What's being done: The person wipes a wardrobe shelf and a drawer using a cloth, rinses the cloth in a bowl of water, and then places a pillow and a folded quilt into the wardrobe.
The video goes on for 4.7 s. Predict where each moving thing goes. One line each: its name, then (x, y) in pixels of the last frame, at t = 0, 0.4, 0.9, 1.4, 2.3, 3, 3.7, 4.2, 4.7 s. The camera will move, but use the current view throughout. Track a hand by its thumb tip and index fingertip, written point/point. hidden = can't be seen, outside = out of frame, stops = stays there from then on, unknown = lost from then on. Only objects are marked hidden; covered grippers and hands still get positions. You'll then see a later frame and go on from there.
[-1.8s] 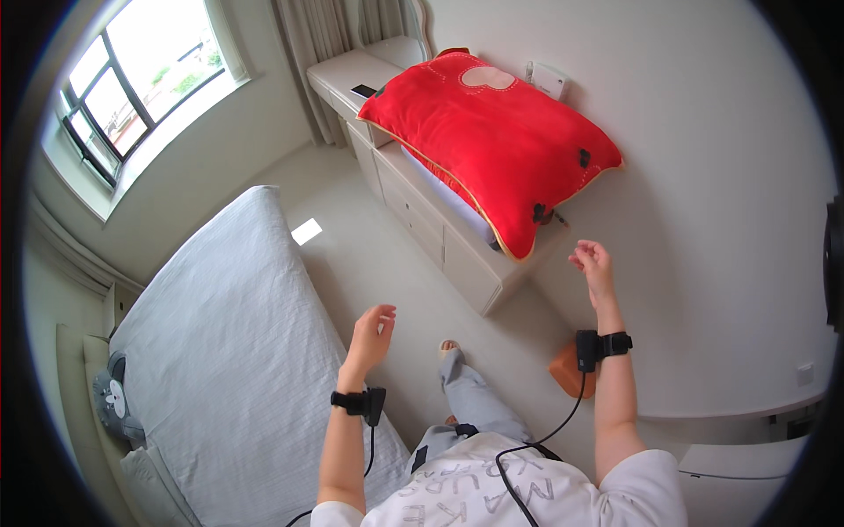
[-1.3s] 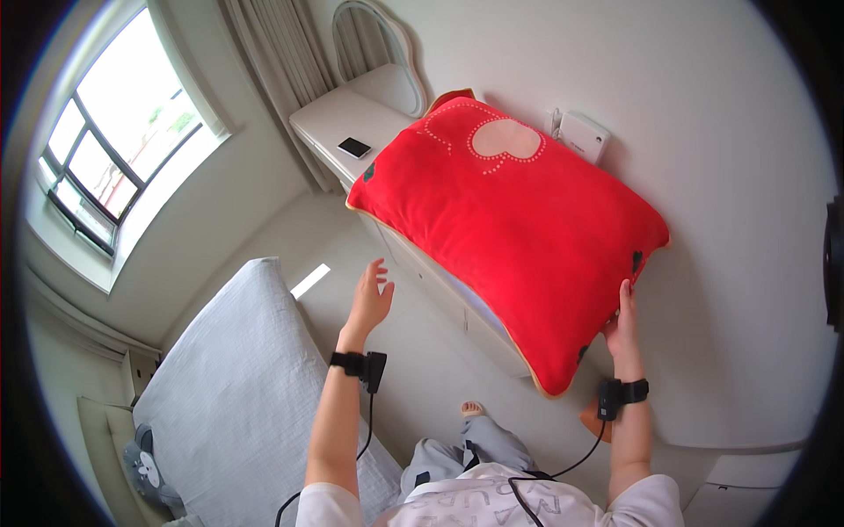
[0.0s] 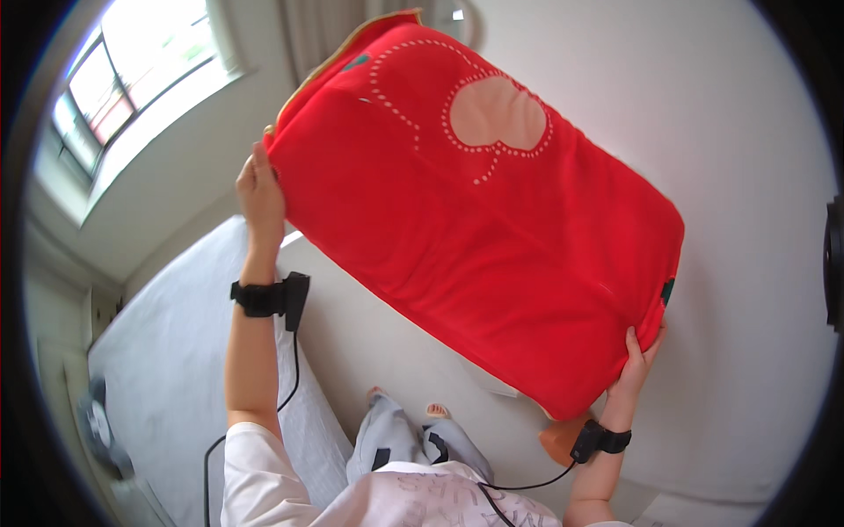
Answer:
red pillow with heart pattern: (475, 217) (437, 274) (274, 326) (362, 438) stops
folded pale lavender quilt: (461, 327) (461, 327) (461, 327) (461, 327) (461, 327) (584, 315) (647, 305) hidden hidden
left hand: (257, 137)/(282, 141) (271, 203)/(283, 231) (184, 419)/(195, 420) (244, 358)/(238, 357) (592, 250)/(594, 242) (650, 244)/(637, 241) (641, 251)/(625, 252) stops
right hand: (637, 320)/(656, 304) (592, 307)/(605, 292) (355, 242)/(348, 230) (432, 226)/(427, 220) (645, 399)/(648, 425) (647, 399)/(630, 404) (655, 394)/(637, 396) (657, 391)/(639, 391) (661, 393)/(645, 393)

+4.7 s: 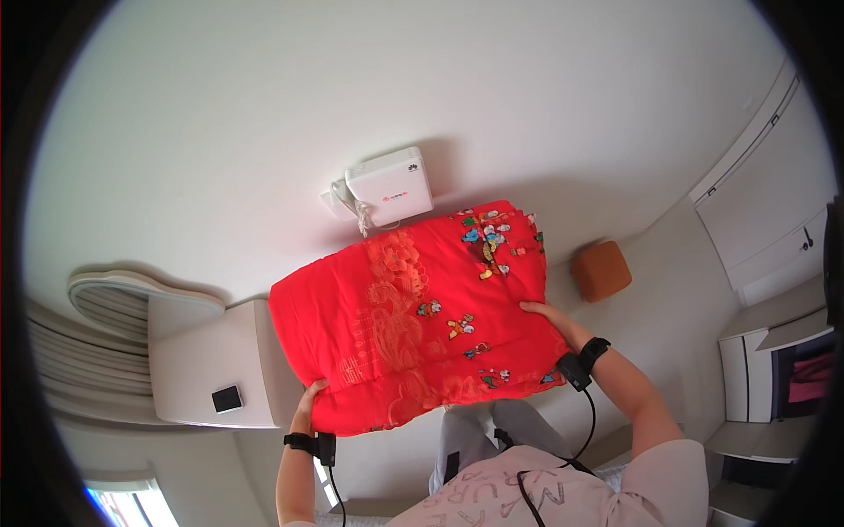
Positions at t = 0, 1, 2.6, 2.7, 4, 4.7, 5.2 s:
folded red floral quilt: (415, 320) (423, 311) (416, 222) (426, 215) (418, 142) (536, 96) (489, 91)
folded pale lavender quilt: hidden (454, 406) (397, 315) (402, 301) (399, 170) (525, 75) (477, 68)
left hand: (325, 379)/(331, 376) (347, 399)/(346, 372) (335, 228)/(345, 216) (345, 216)/(355, 205) (378, 135)/(385, 135) (514, 91)/(511, 94) (469, 79)/(468, 82)
right hand: (524, 300)/(515, 297) (517, 302)/(506, 281) (501, 278)/(494, 278) (503, 271)/(497, 271) (462, 172)/(462, 179) (557, 116)/(557, 120) (526, 114)/(524, 119)

